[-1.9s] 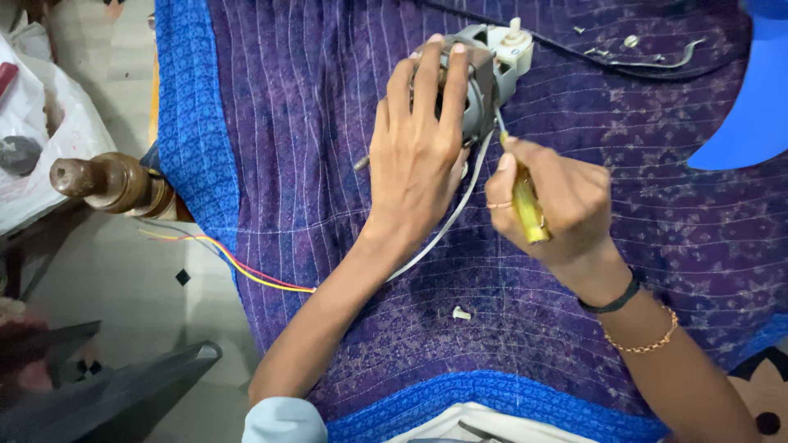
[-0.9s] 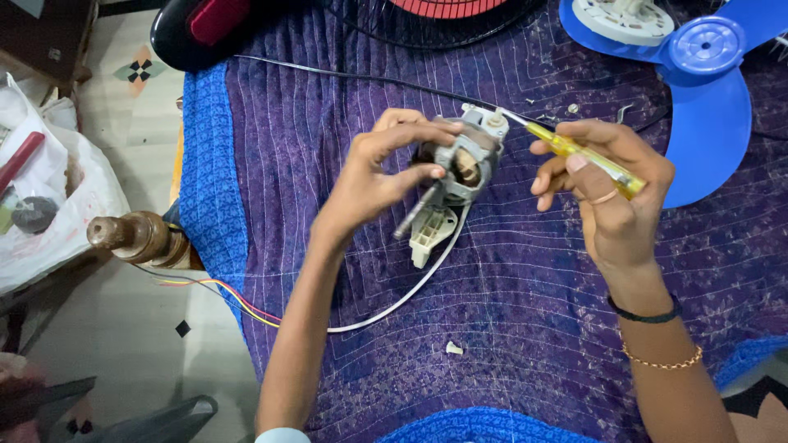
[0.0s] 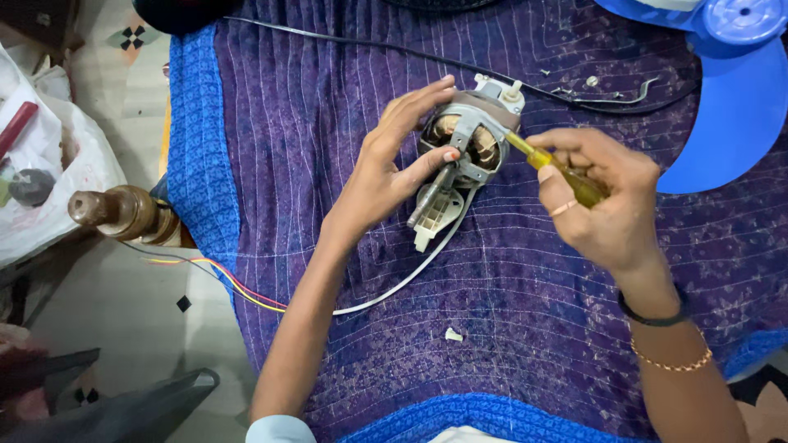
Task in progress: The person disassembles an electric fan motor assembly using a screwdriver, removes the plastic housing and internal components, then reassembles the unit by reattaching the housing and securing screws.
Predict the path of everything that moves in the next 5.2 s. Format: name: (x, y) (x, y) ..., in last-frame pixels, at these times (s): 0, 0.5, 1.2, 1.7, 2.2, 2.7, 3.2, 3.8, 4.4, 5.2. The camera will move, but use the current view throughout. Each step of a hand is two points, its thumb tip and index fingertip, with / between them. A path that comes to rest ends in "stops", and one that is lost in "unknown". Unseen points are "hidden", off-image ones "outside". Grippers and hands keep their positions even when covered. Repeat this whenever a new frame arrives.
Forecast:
yellow-handled screwdriver: (548, 164) (527, 183) (515, 208) (508, 203) (565, 152) (542, 131) (534, 155) (542, 151) (547, 142) (510, 209)
fan motor with white bracket and cable: (470, 133) (474, 135) (476, 135) (474, 135) (467, 136) (453, 134) (432, 133) (435, 128) (449, 118) (447, 142)
left hand: (458, 159)/(451, 91) (456, 158)/(456, 94) (453, 156)/(453, 95) (452, 153)/(452, 95) (457, 215)/(426, 87) (448, 147)/(404, 96) (408, 33)/(428, 90) (398, 75)/(374, 55) (496, 188)/(469, 76) (420, 203)/(489, 126)
right hand: (543, 167)/(533, 143) (518, 187)/(512, 164) (508, 219)/(498, 199) (508, 212)/(496, 194) (558, 157)/(551, 145) (539, 142)/(539, 129) (527, 162)/(523, 142) (534, 166)/(527, 144) (551, 154)/(540, 153) (514, 213)/(504, 215)

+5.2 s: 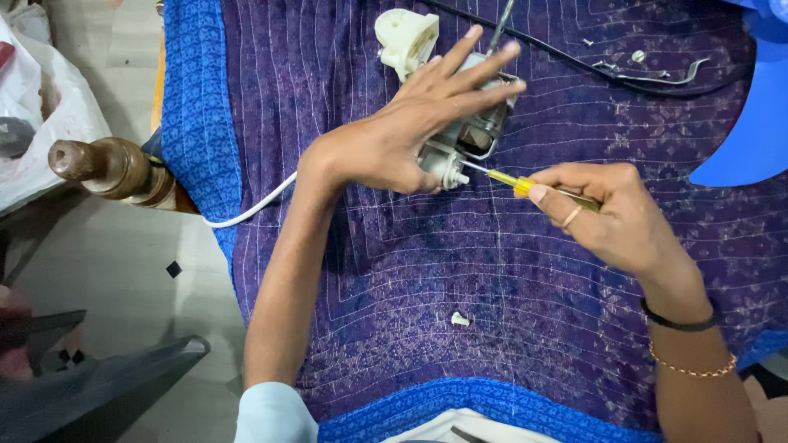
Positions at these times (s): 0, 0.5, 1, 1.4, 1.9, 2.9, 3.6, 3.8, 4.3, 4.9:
yellow-handled screwdriver: (532, 188) (520, 187) (522, 186) (522, 187) (521, 185) (540, 153) (548, 152) (549, 152) (552, 151) (554, 145)
fan motor with white bracket and cable: (468, 111) (466, 104) (467, 105) (467, 104) (472, 102) stops
left hand: (433, 177)/(519, 92) (426, 196)/(454, 40) (426, 199)/(456, 43) (430, 201)/(455, 44) (433, 193)/(464, 39) (512, 180)/(451, 47) (514, 181)/(451, 47) (517, 181)/(454, 48) (521, 180)/(455, 46) (521, 175)/(448, 46)
right hand: (536, 193)/(524, 195) (540, 184)/(517, 203) (542, 183)/(519, 204) (540, 185)/(519, 206) (536, 186)/(514, 209) (543, 170)/(538, 201) (561, 157)/(549, 199) (563, 158)/(550, 200) (548, 165)/(540, 173) (551, 160)/(543, 167)

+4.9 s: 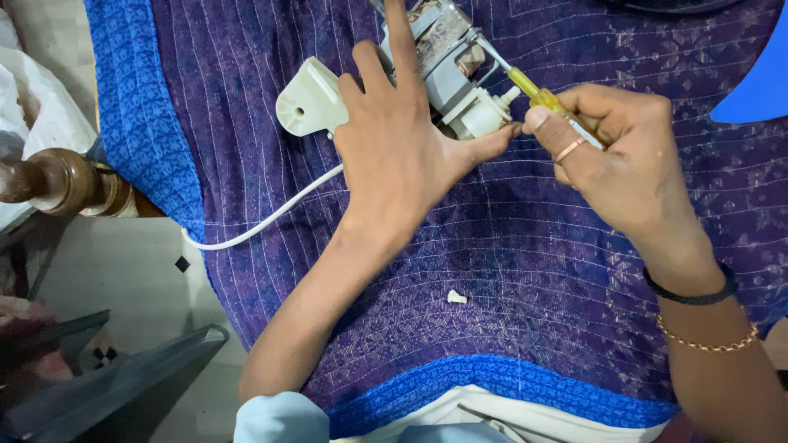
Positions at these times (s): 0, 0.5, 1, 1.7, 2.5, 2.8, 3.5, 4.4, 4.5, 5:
yellow-handled screwdriver: (539, 96) (531, 92) (533, 95) (528, 93) (562, 77) (539, 49) (517, 43) (485, 43) (481, 44) (472, 44)
fan motor with white bracket and cable: (437, 52) (438, 53) (435, 51) (437, 50) (404, 73) (418, 92) (425, 85) (425, 91) (427, 92) (411, 87)
left hand: (504, 137)/outside (491, 143)/outside (500, 142)/(412, 0) (502, 137)/(415, 2) (365, 188)/(412, 45) (331, 51)/outside (335, 68)/outside (273, 83)/(299, 30) (273, 79)/(284, 18) (306, 85)/(304, 14)
right hand: (535, 117)/(529, 124) (542, 97)/(520, 125) (516, 99)/(527, 107) (522, 104)/(540, 73) (543, 87)/(560, 78) (537, 64)/(541, 37) (531, 78)/(530, 29) (531, 74)/(503, 24) (516, 78)/(497, 20) (425, 199)/(393, 95)

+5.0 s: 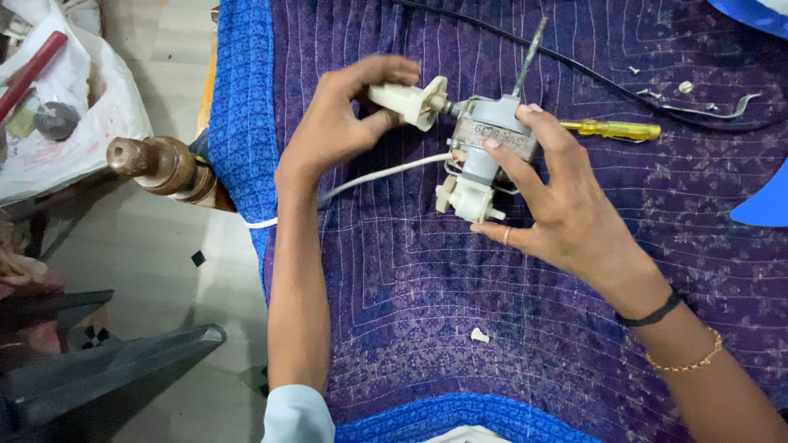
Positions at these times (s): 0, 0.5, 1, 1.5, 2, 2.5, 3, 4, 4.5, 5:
yellow-handled screwdriver: (597, 128) (597, 128) (597, 128) (597, 128) (597, 128) (597, 128) (597, 128) (597, 128) (599, 134) (582, 99)
fan motor with white bracket and cable: (492, 143) (496, 152) (493, 150) (492, 152) (495, 148) (496, 147) (468, 137) (469, 137) (460, 139) (460, 136)
left hand: (398, 120)/(417, 67) (416, 82)/(407, 75) (408, 83)/(393, 37) (379, 82)/(383, 61) (375, 138)/(398, 64) (404, 94)/(403, 70) (424, 91)/(412, 54) (458, 58)/(440, 32) (416, 57)/(415, 60) (434, 62)/(471, 8)
right hand: (478, 235)/(486, 146) (488, 239)/(507, 155) (487, 239)/(501, 155) (484, 239)/(495, 155) (490, 239)/(503, 141) (483, 241)/(498, 144) (530, 175)/(536, 118) outside/(679, 51) (553, 178)/(565, 140) (576, 108)/(580, 96)

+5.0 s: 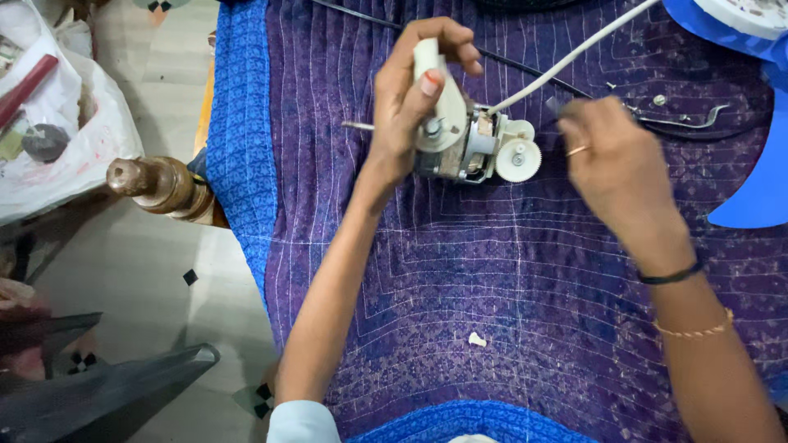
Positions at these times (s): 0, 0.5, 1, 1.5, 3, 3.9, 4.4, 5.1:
yellow-handled screwdriver: (566, 113) (513, 198) (524, 197) (510, 213) (504, 192) (638, 179) (542, 161) (501, 195)
fan motor with white bracket and cable: (458, 145) (472, 140) (473, 140) (475, 139) (468, 146) (469, 165) (463, 140) (453, 132)
left hand: (435, 77)/(467, 31) (445, 103)/(455, 51) (464, 156)/(419, 140) (464, 177)/(453, 150) (479, 188)/(446, 135) (476, 230)/(465, 192) (455, 182)/(444, 129) (455, 185)/(431, 120)
right hand: (561, 121)/(565, 111) (494, 199)/(483, 172) (506, 202)/(500, 178) (492, 215)/(486, 179) (497, 196)/(508, 179) (641, 157)/(619, 157) (502, 156)/(480, 132) (459, 175)/(450, 160)

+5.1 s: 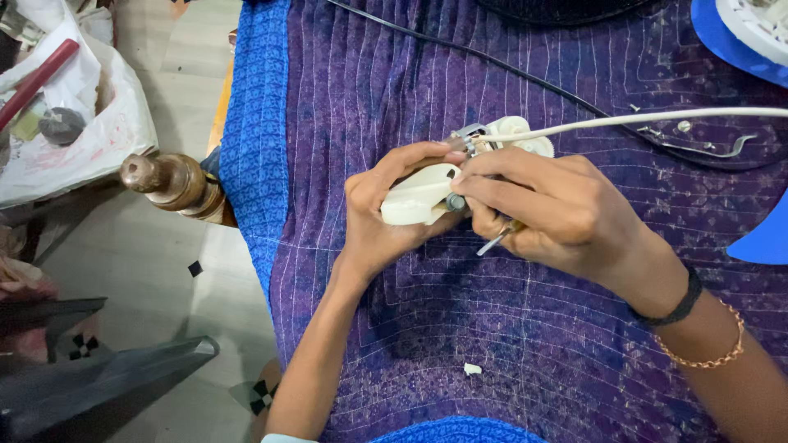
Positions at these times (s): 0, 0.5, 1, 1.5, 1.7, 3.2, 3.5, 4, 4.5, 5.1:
yellow-handled screwdriver: (513, 226) (513, 228) hidden hidden hidden (529, 169) (521, 210) (536, 196) hidden hidden
fan motor with white bracket and cable: (468, 158) (467, 156) (470, 165) (478, 167) (479, 166) (465, 178) (467, 168) (469, 164) (477, 162) (478, 160)
left hand: (466, 210)/(445, 143) (459, 201)/(440, 149) (463, 201)/(409, 143) (467, 220)/(430, 136) (509, 189)/(484, 86) (467, 231)/(417, 124) (471, 223)/(418, 150) (432, 191)/(391, 140) (440, 177)/(417, 162) (441, 189)/(427, 158)
right hand: (472, 203)/(464, 188) (480, 196)/(465, 179) (459, 228)/(446, 164) (466, 213)/(479, 166) (479, 214)/(483, 164) (461, 177)/(459, 157) (482, 227)/(437, 179) (466, 210)/(460, 173) (478, 214)/(475, 182) (468, 210)/(469, 178)

